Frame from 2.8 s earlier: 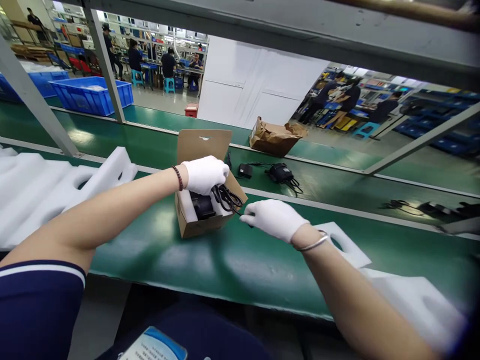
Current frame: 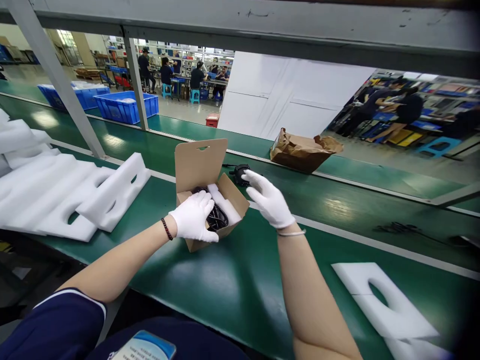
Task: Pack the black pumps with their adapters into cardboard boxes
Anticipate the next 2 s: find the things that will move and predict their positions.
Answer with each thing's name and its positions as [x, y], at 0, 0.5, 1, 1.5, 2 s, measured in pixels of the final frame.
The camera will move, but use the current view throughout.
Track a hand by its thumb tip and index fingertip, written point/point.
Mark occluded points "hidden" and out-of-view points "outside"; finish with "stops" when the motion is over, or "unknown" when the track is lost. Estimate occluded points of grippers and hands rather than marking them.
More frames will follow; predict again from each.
brown cardboard box: [207, 212] [201, 216] [195, 214] stops
left hand: [219, 239]/[213, 211] [192, 227]/[197, 202] [184, 223]/[175, 204] [184, 236]/[184, 223] [193, 239]/[179, 227]
right hand: [241, 190]/[237, 176] [216, 193]/[209, 195] [212, 227]/[210, 209] [204, 234]/[208, 228] [195, 245]/[195, 236]

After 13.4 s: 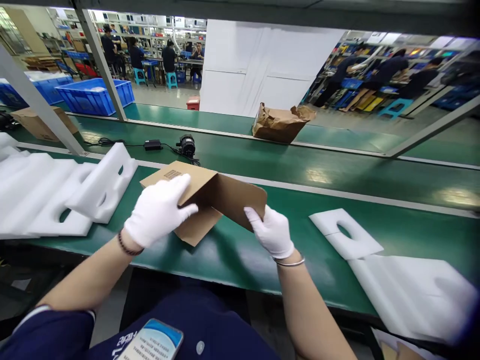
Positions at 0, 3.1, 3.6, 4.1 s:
brown cardboard box: [201, 200] [220, 180] stops
left hand: [191, 199]/[183, 179] [209, 247]/[208, 232] [207, 246]/[205, 232] [205, 246]/[209, 234]

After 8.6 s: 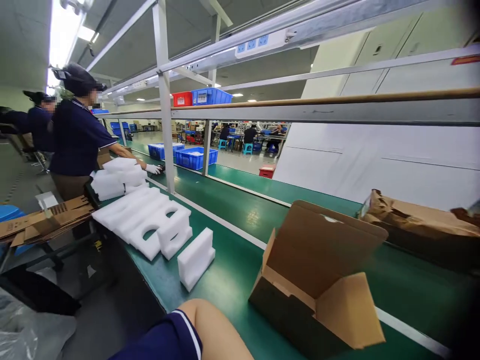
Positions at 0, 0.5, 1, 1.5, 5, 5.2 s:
black power adapter with cable: hidden hidden hidden hidden [300, 342] [267, 310]

